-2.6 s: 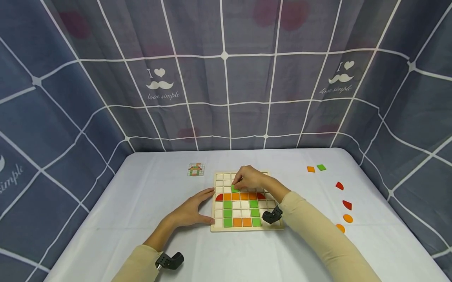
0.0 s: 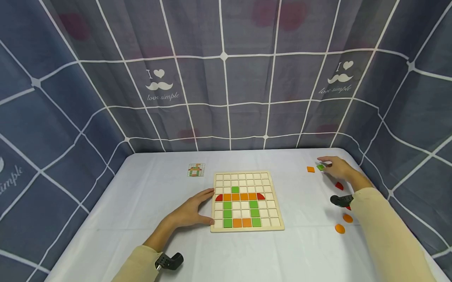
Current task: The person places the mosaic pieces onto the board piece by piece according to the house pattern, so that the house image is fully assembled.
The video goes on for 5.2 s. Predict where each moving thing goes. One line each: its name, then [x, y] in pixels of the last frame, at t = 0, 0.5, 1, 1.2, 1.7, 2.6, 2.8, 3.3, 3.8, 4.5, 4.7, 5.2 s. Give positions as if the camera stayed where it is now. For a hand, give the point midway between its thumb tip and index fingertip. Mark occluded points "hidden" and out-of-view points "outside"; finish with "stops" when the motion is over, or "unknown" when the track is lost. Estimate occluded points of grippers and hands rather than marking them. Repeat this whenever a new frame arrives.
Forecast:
green square tile: [321, 167] [324, 168] [319, 165] [313, 167] [293, 172] [254, 183] [247, 186] [243, 190] stops
right hand: [322, 165] [322, 171] [318, 167] [313, 169] [293, 173] [253, 184] [245, 186] [241, 190] [241, 190] [261, 183] [275, 180] [321, 176]

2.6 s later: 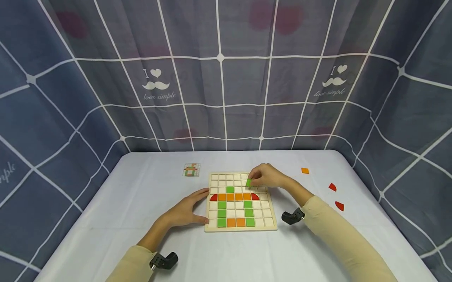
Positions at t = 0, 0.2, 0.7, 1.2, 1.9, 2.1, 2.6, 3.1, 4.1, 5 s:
green square tile: [249, 183] [242, 186] [237, 190] stops
red quarter-circle tile: [333, 187] [333, 187] [333, 187] [333, 187] [333, 187] [333, 187] [333, 187] [333, 187] [326, 184] [297, 181]
right hand: [248, 184] [240, 186] [236, 190] [236, 190] [256, 183] [269, 180] [315, 177] [337, 188] [323, 188] [295, 184]

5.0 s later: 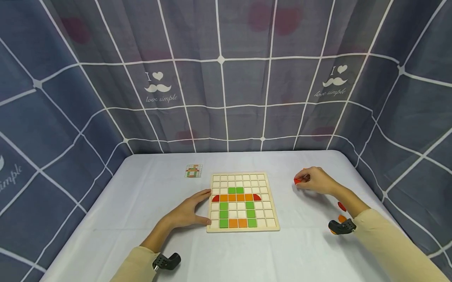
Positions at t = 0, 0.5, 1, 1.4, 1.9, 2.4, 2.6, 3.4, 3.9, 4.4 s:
red quarter-circle tile: [298, 181] [275, 182] [260, 183] [250, 186] [247, 190] stops
right hand: [296, 185] [273, 186] [257, 187] [247, 191] [244, 192] [245, 190] [252, 188] [298, 189] [327, 199] [342, 208]

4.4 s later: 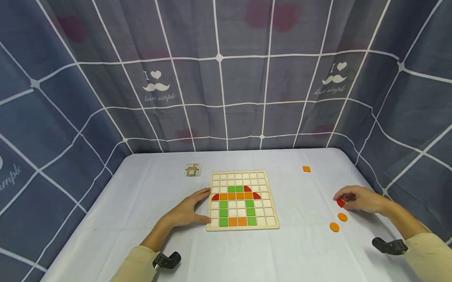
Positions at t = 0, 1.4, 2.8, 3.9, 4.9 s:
red quarter-circle tile: [341, 203] [295, 186] [233, 186] [223, 190] [224, 190]
right hand: [341, 206] [294, 191] [230, 189] [219, 192] [243, 179]

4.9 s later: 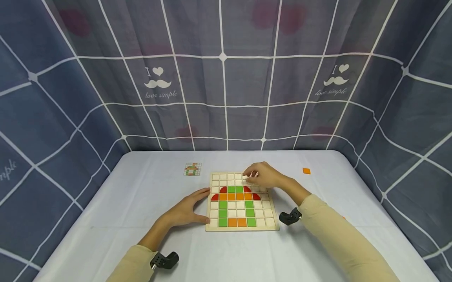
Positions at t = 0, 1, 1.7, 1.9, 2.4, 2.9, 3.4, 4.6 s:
orange square tile: [307, 171] hidden [307, 170] [308, 171] [296, 173] [277, 175] [258, 177] [239, 183]
right hand: [244, 179] [296, 169] [308, 172] [308, 172] [298, 174] [278, 175] [258, 177] [237, 184]

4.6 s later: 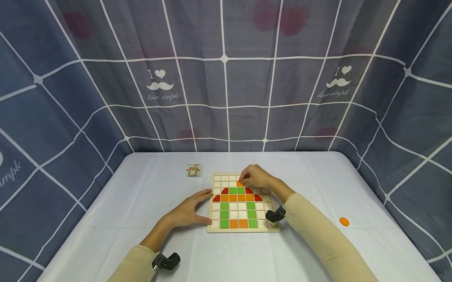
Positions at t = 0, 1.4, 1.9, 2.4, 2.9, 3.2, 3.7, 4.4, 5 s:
orange round tile: [336, 231] [336, 231] [336, 231] [336, 231] [332, 227] [326, 220] [298, 198] [265, 184] [246, 177]
right hand: [239, 185] [282, 185] [310, 211] [335, 228] [333, 231] [326, 225] [298, 201] [264, 185] [245, 176]

